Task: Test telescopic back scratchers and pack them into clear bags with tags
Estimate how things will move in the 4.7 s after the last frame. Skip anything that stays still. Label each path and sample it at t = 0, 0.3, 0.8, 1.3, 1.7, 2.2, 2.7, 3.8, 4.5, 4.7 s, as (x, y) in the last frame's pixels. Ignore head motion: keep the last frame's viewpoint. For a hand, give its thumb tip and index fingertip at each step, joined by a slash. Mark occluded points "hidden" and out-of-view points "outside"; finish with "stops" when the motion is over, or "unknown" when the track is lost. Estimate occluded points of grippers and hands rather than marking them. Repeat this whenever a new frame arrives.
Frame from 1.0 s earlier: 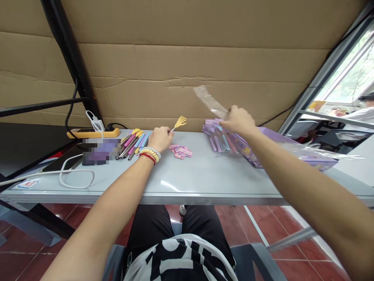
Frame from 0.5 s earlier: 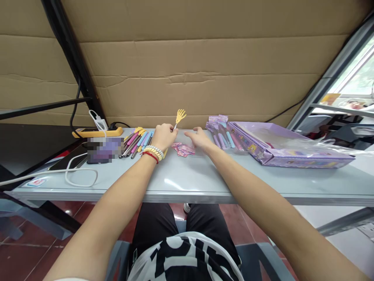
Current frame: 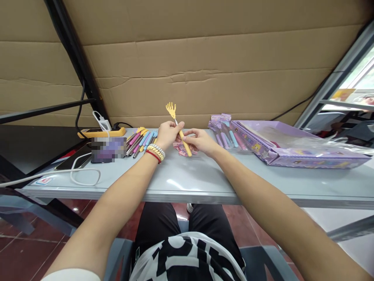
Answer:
yellow telescopic back scratcher: (179, 130) (185, 128) (200, 129) (196, 132) (206, 117) (193, 128) (190, 133) (184, 128) (185, 128) (182, 127)
clear plastic bag: (188, 144) (189, 144) (188, 142) (187, 141) (186, 130) (166, 121) (157, 119) (167, 118) (163, 113) (161, 113)
left hand: (185, 122)/(179, 130) (187, 122)/(184, 128) (185, 149)/(183, 149) (186, 152)/(182, 150) (185, 130)/(178, 144) (172, 124)/(171, 130) (164, 117)/(162, 123) (193, 137)/(189, 141) (180, 119)/(176, 123) (179, 118)/(175, 122)
right hand: (180, 138)/(184, 137) (183, 142)/(184, 139) (196, 141)/(200, 142) (196, 150)/(199, 146) (195, 133)/(203, 129) (192, 133)/(203, 140) (192, 134)/(204, 141) (189, 131)/(189, 138) (191, 141)/(191, 128) (192, 142)/(189, 128)

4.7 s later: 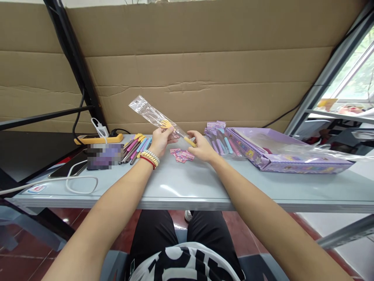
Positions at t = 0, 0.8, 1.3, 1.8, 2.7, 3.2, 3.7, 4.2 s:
yellow telescopic back scratcher: (179, 133) (168, 132) (166, 131) (170, 130) (166, 129) (175, 127) (178, 128) (184, 143)
clear plastic bag: (159, 120) (160, 121) (160, 125) (167, 126) (165, 128) (173, 122) (175, 119) (183, 140)
left hand: (176, 126)/(172, 129) (171, 126)/(170, 130) (170, 126)/(169, 130) (180, 134)/(178, 136) (176, 136)/(176, 139) (186, 141)/(183, 142) (189, 149)/(187, 144) (189, 162)/(185, 157)
right hand: (189, 148)/(186, 135) (182, 154)/(189, 144) (183, 150)/(187, 141) (187, 150)/(182, 136) (183, 156)/(178, 145) (182, 147)/(185, 146) (184, 147)/(188, 145) (182, 159)/(187, 154)

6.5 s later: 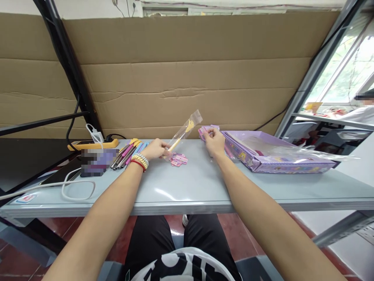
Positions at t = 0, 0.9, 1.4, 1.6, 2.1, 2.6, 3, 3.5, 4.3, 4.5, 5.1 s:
yellow telescopic back scratcher: (181, 138) (188, 146) (183, 141) (183, 139) (174, 132) (169, 130) (171, 131) (171, 132) (174, 134) (176, 136) (184, 140)
clear plastic bag: (183, 133) (190, 143) (186, 138) (186, 137) (178, 131) (174, 130) (176, 130) (174, 132) (176, 134) (179, 135) (187, 139)
pink header tag: (210, 133) (213, 130) (215, 130) (215, 131) (213, 131) (206, 133) (206, 134) (202, 136) (202, 139) (204, 138) (212, 134)
left hand: (173, 155)/(174, 152) (172, 159)/(177, 159) (170, 152)/(171, 150) (168, 147)/(168, 146) (161, 132)/(157, 131) (153, 125)/(151, 128) (156, 126)/(153, 128) (156, 126)/(153, 128) (159, 129)/(156, 131) (161, 133)/(159, 134) (172, 143)/(167, 143)
right hand: (204, 133)/(206, 136) (213, 133)/(215, 136) (218, 132)/(220, 134) (219, 133)/(221, 133) (213, 134)/(213, 129) (206, 135)/(210, 132) (207, 134)/(208, 132) (202, 138)/(208, 136) (200, 139)/(206, 139) (202, 136)/(206, 135) (211, 132)/(213, 133)

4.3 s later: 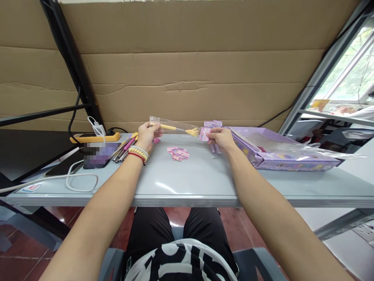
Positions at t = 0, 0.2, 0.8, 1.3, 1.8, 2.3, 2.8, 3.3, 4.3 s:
yellow telescopic back scratcher: (176, 129) (178, 130) (187, 135) (192, 145) (177, 124) (180, 125) (177, 126) (181, 126) (209, 129)
clear plastic bag: (178, 128) (181, 130) (189, 133) (192, 144) (177, 119) (181, 119) (176, 121) (179, 121) (207, 127)
pink header tag: (204, 134) (206, 133) (215, 129) (214, 128) (178, 89) (184, 90) (174, 94) (173, 94) (197, 111)
left hand: (161, 122)/(158, 125) (163, 127)/(161, 128) (174, 138)/(169, 138) (180, 159)/(178, 156) (184, 142)/(178, 140) (185, 145)/(181, 142) (185, 143)/(180, 142) (184, 147)/(186, 146) (182, 140)/(181, 137)
right hand: (203, 134)/(209, 134) (205, 131)/(209, 130) (214, 128)/(215, 128) (212, 124)/(226, 119) (179, 153)/(182, 149) (179, 151)/(181, 151) (180, 151)/(184, 148) (179, 149)/(191, 151) (208, 134)/(211, 140)

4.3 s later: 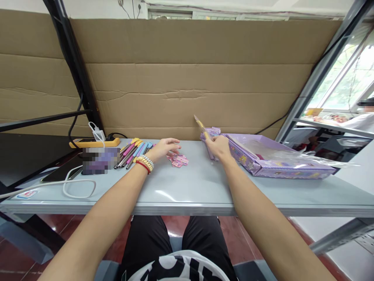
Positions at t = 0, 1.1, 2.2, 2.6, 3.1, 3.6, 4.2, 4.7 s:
yellow telescopic back scratcher: (207, 136) (223, 144) (217, 138) (224, 145) stops
clear plastic bag: (206, 133) (222, 143) (217, 136) (223, 144) stops
pink header tag: (196, 119) (216, 130) stops
left hand: (182, 147)/(181, 143) (178, 156)/(179, 152) (171, 152)/(173, 150) (170, 155)/(172, 153) (174, 156)/(173, 154) (182, 167)/(180, 155) (180, 166)/(181, 156) (179, 161)/(178, 160)
right hand: (207, 141)/(210, 147) (227, 154)/(230, 152) (208, 145)/(209, 140) (183, 154)/(183, 153) (183, 163)/(186, 159) (184, 164)/(186, 160) (185, 164)/(184, 159) (187, 159)/(184, 158)

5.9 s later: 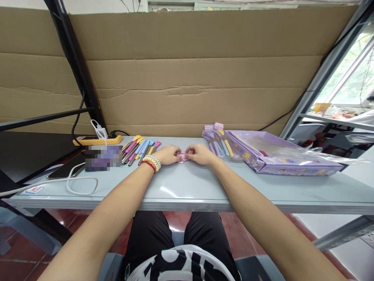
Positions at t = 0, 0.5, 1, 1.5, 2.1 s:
yellow telescopic back scratcher: hidden hidden hidden (141, 129) (190, 143)
left hand: (182, 158)/(180, 156) (169, 146)/(170, 145) (136, 142)/(126, 142) (140, 134)/(136, 133) (186, 143)/(184, 142)
right hand: (186, 155)/(186, 155) (186, 156)/(186, 156) (186, 157)/(186, 157) (185, 156)/(185, 156) (193, 129)/(184, 145)

